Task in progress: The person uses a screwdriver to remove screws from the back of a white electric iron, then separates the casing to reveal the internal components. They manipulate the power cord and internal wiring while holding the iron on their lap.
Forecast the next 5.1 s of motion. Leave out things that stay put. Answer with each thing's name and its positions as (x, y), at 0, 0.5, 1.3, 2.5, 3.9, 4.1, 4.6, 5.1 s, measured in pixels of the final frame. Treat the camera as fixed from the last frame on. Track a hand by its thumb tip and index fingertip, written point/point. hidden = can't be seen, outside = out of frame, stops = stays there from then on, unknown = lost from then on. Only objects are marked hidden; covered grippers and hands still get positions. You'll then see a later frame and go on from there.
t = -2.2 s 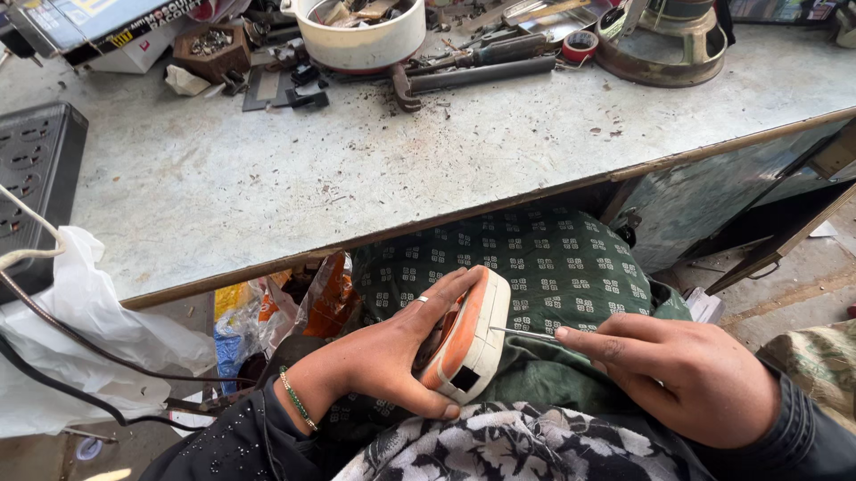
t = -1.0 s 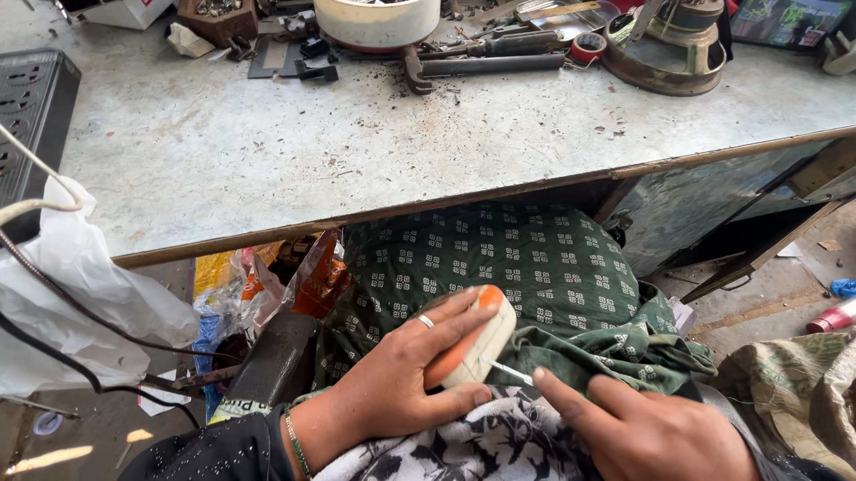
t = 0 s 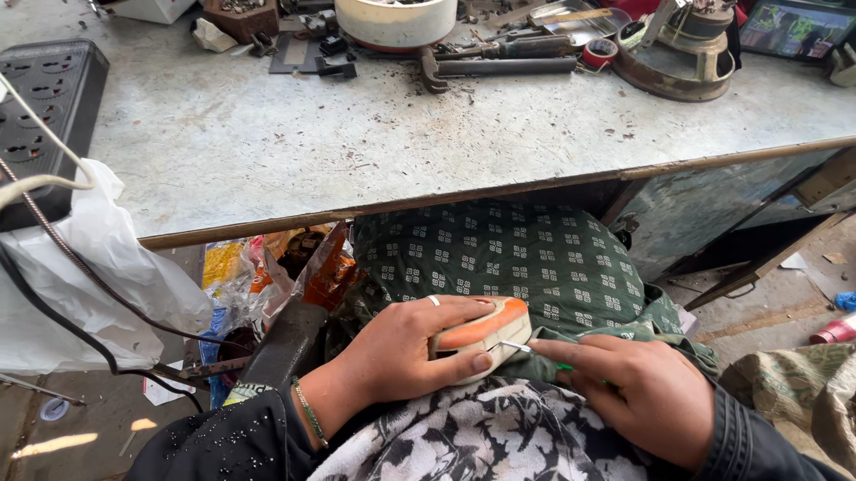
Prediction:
white and orange plastic appliance casing: (484, 335) (496, 322) (492, 329) (484, 272) (504, 262) (503, 264) (509, 269) (520, 262)
green-handled screwdriver: (551, 357) (584, 321) (578, 343) (563, 262) (579, 260) (577, 262) (591, 260) (570, 296)
left hand: (488, 362)/(489, 309) (491, 384)/(486, 302) (479, 380)/(476, 334) (448, 296)/(435, 235) (485, 319)/(476, 306) (489, 311)/(479, 285) (508, 314)/(488, 297) (507, 302)/(494, 285)
right hand: (567, 383)/(531, 340) (607, 352)/(581, 309) (583, 363)/(563, 338) (545, 284)/(552, 257) (564, 267)/(556, 260) (565, 266)/(554, 262) (581, 262)/(570, 255) (549, 304)/(553, 277)

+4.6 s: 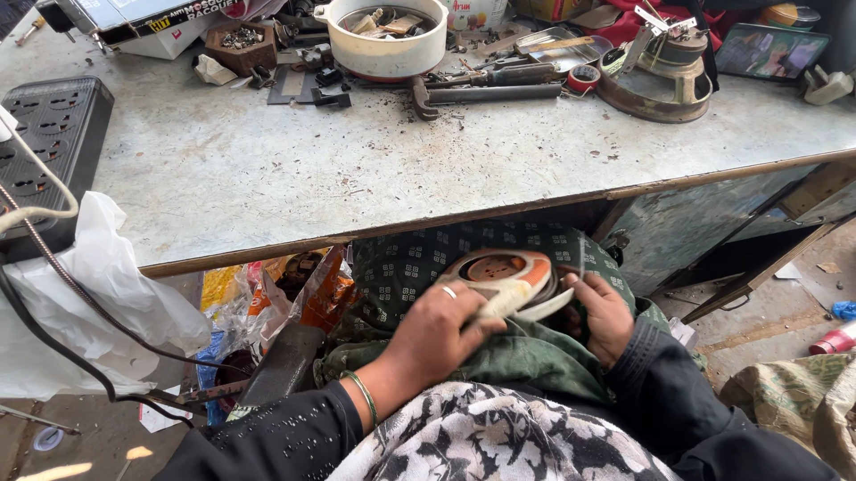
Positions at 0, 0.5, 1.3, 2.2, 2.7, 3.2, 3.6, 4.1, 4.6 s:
white and orange plastic appliance casing: (500, 286) (510, 279) (500, 307) (500, 283) (498, 281) (498, 283) (506, 278) (519, 297) (518, 284)
green-handled screwdriver: (580, 275) (559, 310) (536, 354) (515, 344) (517, 328) (525, 333) (529, 322) (571, 307) (580, 294)
left hand: (500, 330)/(481, 314) (498, 319)/(485, 302) (488, 317)/(476, 293) (493, 330)/(487, 313) (482, 316)/(480, 306) (493, 320)/(476, 326) (505, 321)/(502, 318) (510, 356)/(503, 332) (468, 309)/(469, 291)
right hand: (571, 277)/(560, 271) (540, 319)/(542, 292) (520, 345)/(516, 310) (494, 352)/(504, 315) (503, 345)/(499, 321) (505, 344)/(501, 331) (507, 332)/(498, 312) (566, 274)/(557, 265) (565, 273)/(565, 270)

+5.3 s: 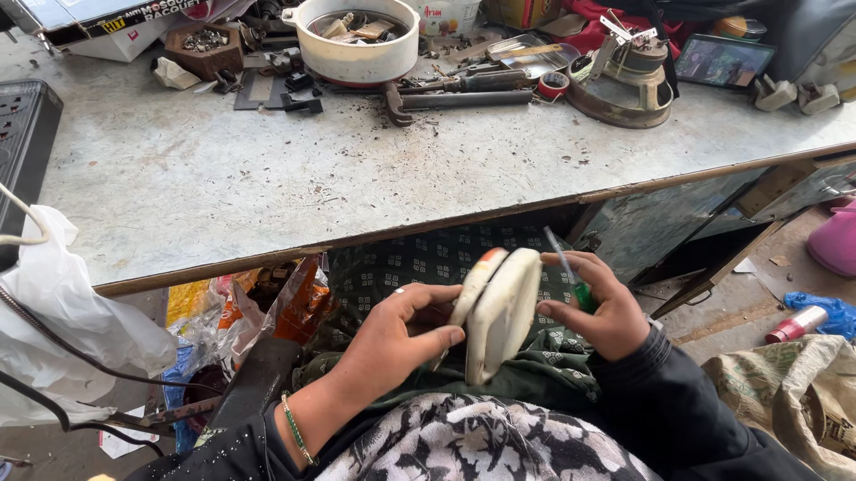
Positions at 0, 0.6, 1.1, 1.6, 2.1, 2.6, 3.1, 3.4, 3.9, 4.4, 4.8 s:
white and orange plastic appliance casing: (494, 313) (472, 314) (481, 319) (485, 321) (485, 319) (483, 319) (482, 319) (481, 319) (474, 309) (480, 275) (481, 266)
green-handled screwdriver: (571, 275) (523, 338) (526, 343) (531, 346) (540, 332) (539, 338) (539, 333) (543, 330) (538, 325) (534, 291) (533, 290)
left hand: (460, 335)/(463, 295) (399, 336)/(425, 275) (406, 336)/(433, 277) (413, 339)/(442, 279) (444, 339)/(446, 279) (444, 346)/(444, 280) (446, 344)/(445, 282) (444, 345)/(444, 282) (438, 323)/(438, 277) (455, 271)/(452, 249) (448, 256)/(448, 243)
right hand: (543, 309)/(548, 259) (541, 360)/(523, 323) (546, 366)/(520, 333) (544, 366)/(515, 333) (562, 365)/(529, 321) (544, 352)/(542, 324) (540, 348)/(539, 327) (548, 347)/(530, 315) (543, 340)/(522, 307) (570, 318)/(523, 281) (545, 309)/(522, 279)

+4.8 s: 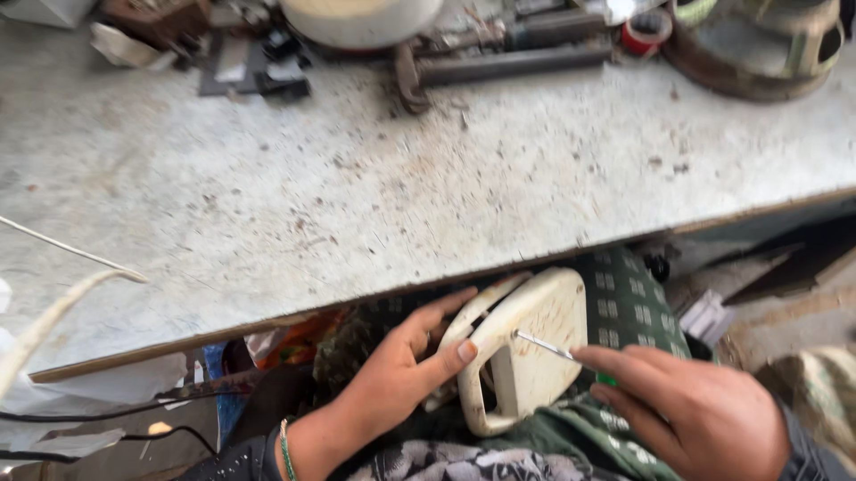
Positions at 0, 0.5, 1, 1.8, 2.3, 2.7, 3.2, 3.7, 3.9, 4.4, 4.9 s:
white and orange plastic appliance casing: (516, 347) (524, 361) (507, 357) (527, 374) (521, 396) (520, 404) (513, 392) (519, 393) (519, 393) (516, 400) (520, 400)
green-handled screwdriver: (588, 366) (596, 378) (571, 382) (608, 389) (594, 403) (612, 435) (598, 480) (590, 467) (582, 455) outside outside
left hand: (469, 341)/(473, 294) (467, 342)/(475, 324) (425, 331)/(450, 311) (478, 359)/(479, 310) (465, 370)/(471, 318) (461, 374)/(472, 324) (440, 344)/(461, 322) (450, 356)/(465, 328) (452, 361)/(466, 330) (429, 369)/(449, 336) (436, 369)/(457, 339)
right hand: (604, 400)/(574, 345) (603, 407)/(582, 359) (589, 414)/(560, 366) (597, 400)/(595, 376) (611, 438)/(584, 385) (614, 455)/(601, 403) outside/(582, 458) (589, 474)/(595, 467) (591, 460)/(593, 456) outside outside/(558, 474)

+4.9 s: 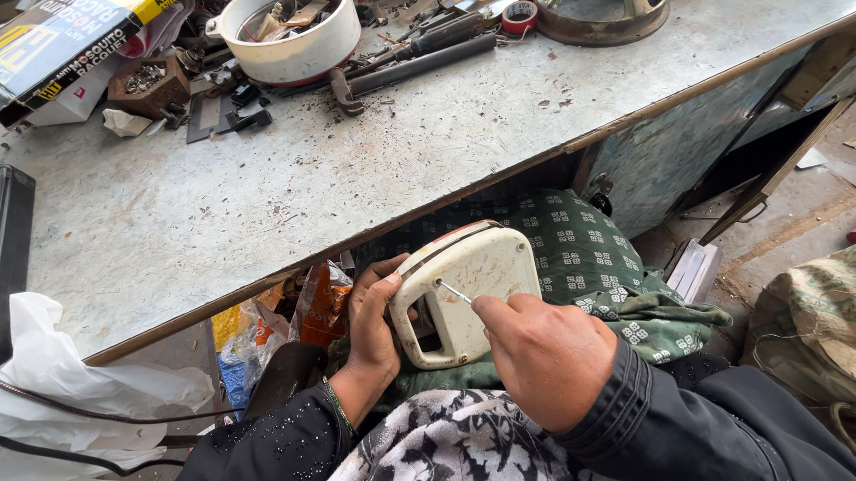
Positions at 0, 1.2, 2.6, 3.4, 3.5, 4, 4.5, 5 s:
green-handled screwdriver: (484, 309) (503, 299) (520, 301) (526, 302) (521, 304) (547, 308) (559, 299) (559, 299)
left hand: (392, 277)/(408, 261) (409, 275)/(420, 259) (425, 290)/(430, 273) (428, 289)/(430, 274) (426, 289)/(430, 274) (420, 279)/(424, 265) (425, 283)/(431, 278) (443, 304)/(428, 265)
right hand: (494, 336)/(474, 303) (495, 318)/(495, 284) (529, 323)/(518, 278) (536, 324)/(531, 280) (533, 326)/(525, 279) (558, 316)/(555, 284) (519, 314)/(539, 241) (468, 366)/(492, 281)

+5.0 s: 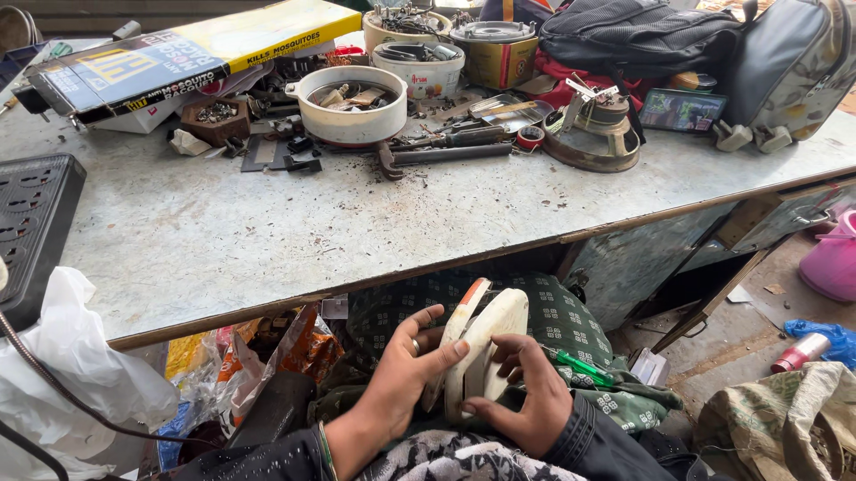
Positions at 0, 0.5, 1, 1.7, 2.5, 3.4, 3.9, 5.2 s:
white and orange plastic appliance casing: (477, 347) (468, 332) (465, 338) (473, 336) (466, 343) (482, 345) (471, 335) (478, 342)
green-handled screwdriver: (559, 355) (559, 355) (559, 355) (559, 355) (559, 355) (563, 357) (578, 332) (508, 356)
left hand: (460, 344)/(442, 313) (479, 366)/(447, 316) (475, 371)/(452, 325) (476, 367)/(468, 322) (462, 353)/(456, 331) (479, 392)/(455, 306) (443, 337)/(437, 287) (445, 363)/(455, 309)
right hand: (470, 409)/(498, 334) (466, 410)/(469, 363) (494, 399)/(479, 376) (525, 351)/(494, 344) (511, 364)/(482, 359) (572, 367)/(572, 346) (584, 342)/(580, 322) (511, 389)/(491, 355)

